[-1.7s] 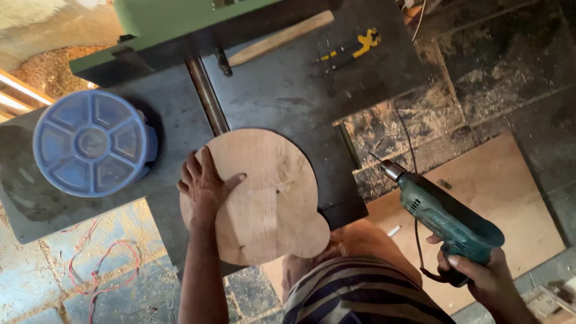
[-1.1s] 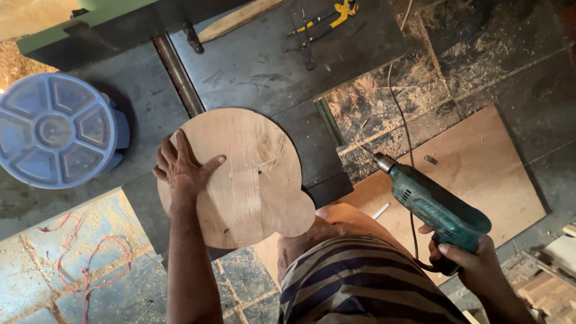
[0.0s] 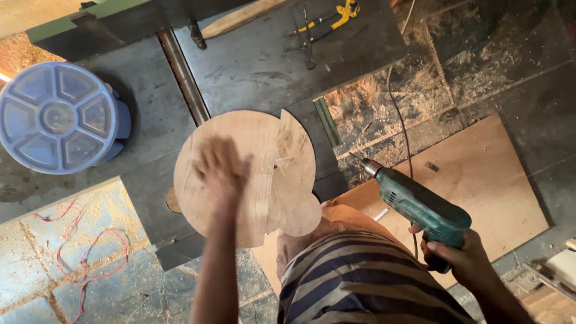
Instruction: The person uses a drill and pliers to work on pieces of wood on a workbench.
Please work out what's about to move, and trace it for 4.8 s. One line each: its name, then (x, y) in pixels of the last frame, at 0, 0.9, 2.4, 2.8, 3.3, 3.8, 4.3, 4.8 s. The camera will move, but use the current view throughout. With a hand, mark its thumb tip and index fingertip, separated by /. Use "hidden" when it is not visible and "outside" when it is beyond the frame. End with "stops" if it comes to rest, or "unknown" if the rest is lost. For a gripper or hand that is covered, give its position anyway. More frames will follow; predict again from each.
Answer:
green corded electric drill: (421, 207) (418, 208) (342, 284) (342, 282) (343, 281) (334, 283) (332, 291) (335, 296)
large round wood piece with one straight edge: (229, 176) (223, 165) stops
smaller curved wood piece with round lobe: (295, 183) (303, 180) (294, 209) stops
left hand: (249, 160)/(221, 143) (307, 219)/(308, 214) (317, 176)/(305, 151) (316, 177)/(304, 153) (315, 176)/(304, 154) stops
right hand: (430, 245)/(421, 231) (446, 238)/(430, 225) (345, 321)/(363, 276) (343, 319)/(360, 273) (343, 319)/(360, 272) (335, 323)/(353, 272) outside/(357, 279) outside/(358, 281)

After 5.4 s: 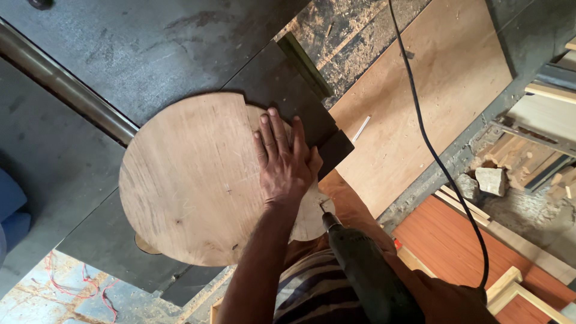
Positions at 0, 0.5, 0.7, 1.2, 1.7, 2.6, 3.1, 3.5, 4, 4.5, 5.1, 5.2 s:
green corded electric drill: (371, 273) (370, 273) (369, 273) (369, 273) (371, 272) (372, 269) (370, 268) (369, 268) (376, 271) (381, 272) (372, 262) (373, 260)
right hand: (411, 304)/(393, 251) (407, 304)/(395, 258) (404, 304)/(390, 249) (404, 303)/(396, 254) (412, 299)/(395, 251) (415, 293)/(392, 252) (417, 294)/(396, 251) (415, 299)/(402, 258) (420, 296)/(405, 252) (426, 300)/(407, 252) (417, 285)/(395, 245) (419, 273)/(395, 243)

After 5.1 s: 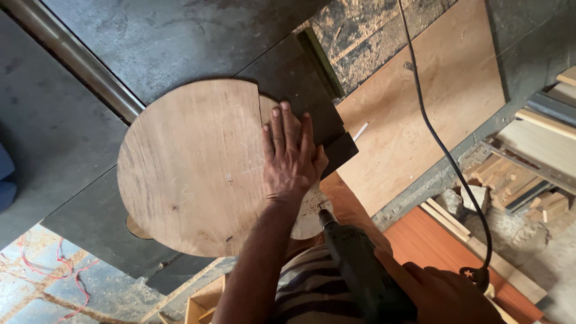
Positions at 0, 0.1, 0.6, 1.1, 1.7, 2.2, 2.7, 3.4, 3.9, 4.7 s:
green corded electric drill: (365, 268) (366, 266) (366, 257) (401, 268) (432, 204) (428, 212) (423, 214) (398, 251) (395, 229) (396, 224)
left hand: (319, 146)/(303, 113) (320, 145)/(304, 113) (321, 141)/(305, 107) (319, 127)/(300, 95) (295, 162)/(264, 144) (301, 165)/(271, 146) (307, 164)/(275, 146) (306, 160)/(275, 140) (309, 155)/(274, 134) (309, 154)/(274, 132)
right hand: (408, 292)/(388, 252) (410, 281)/(388, 251) (407, 303)/(384, 234) (429, 317)/(397, 241) (457, 239)/(437, 185) (461, 239)/(447, 213) (447, 245)/(430, 184) (428, 277)/(381, 225) (438, 253)/(396, 212) (433, 246)/(428, 216)

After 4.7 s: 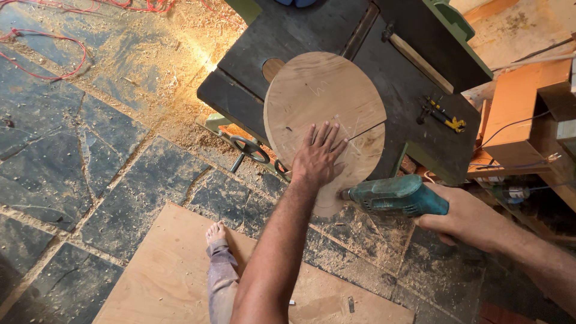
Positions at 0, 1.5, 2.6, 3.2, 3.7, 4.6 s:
green corded electric drill: (396, 197) (400, 199) (400, 198) (395, 197) (391, 197) (425, 263)
left hand: (346, 165)/(346, 137) (352, 164)/(353, 136) (351, 164)/(352, 137) (347, 165)/(348, 138) (346, 164)/(348, 139) (325, 162)/(327, 138)
right hand: (410, 222)/(413, 208) (414, 223)/(412, 202) (415, 222)/(407, 192) (408, 221)/(400, 188) (409, 220)/(396, 191) (440, 295)/(433, 285)

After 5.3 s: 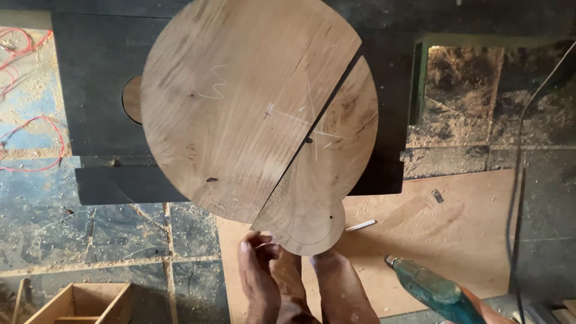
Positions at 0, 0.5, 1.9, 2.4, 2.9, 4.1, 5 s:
green corded electric drill: (432, 290) (446, 297) (494, 222) (498, 223) (501, 222) (461, 230) (393, 253)
smaller curved wood piece with round lobe: (321, 169) (325, 188) (358, 203) (353, 204) (363, 203) (251, 155) (262, 178)
left hand: (245, 246)/(261, 234) (303, 243)/(304, 229) (363, 256)/(352, 227) (360, 244)/(347, 229) (329, 258)/(331, 247) (252, 185)/(247, 199) (252, 119)/(227, 102)
right hand: (450, 314)/(457, 277) outside/(462, 290) (514, 244)/(501, 206) (517, 245)/(502, 209) (519, 245)/(504, 210) (482, 277)/(476, 255) (401, 309)/(423, 241)

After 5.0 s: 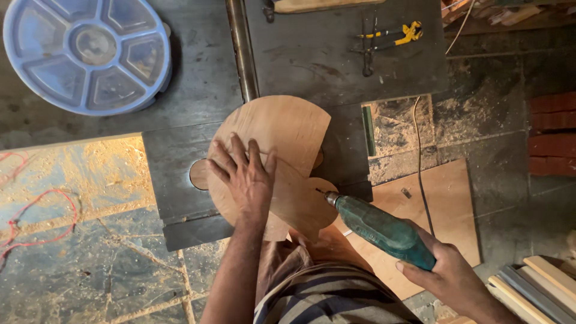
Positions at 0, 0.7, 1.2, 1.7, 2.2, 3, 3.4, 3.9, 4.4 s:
green corded electric drill: (385, 231) (362, 218) (373, 218) (393, 226) (373, 218) (368, 214) (365, 211) (424, 214) (424, 198)
right hand: (396, 263)/(402, 220) (376, 246)/(374, 197) (387, 252)/(399, 223) (412, 260)/(412, 246) (387, 251)/(393, 203) (386, 240)/(379, 194) (379, 243)/(376, 192) (446, 250)/(446, 222) (444, 223)/(444, 205)

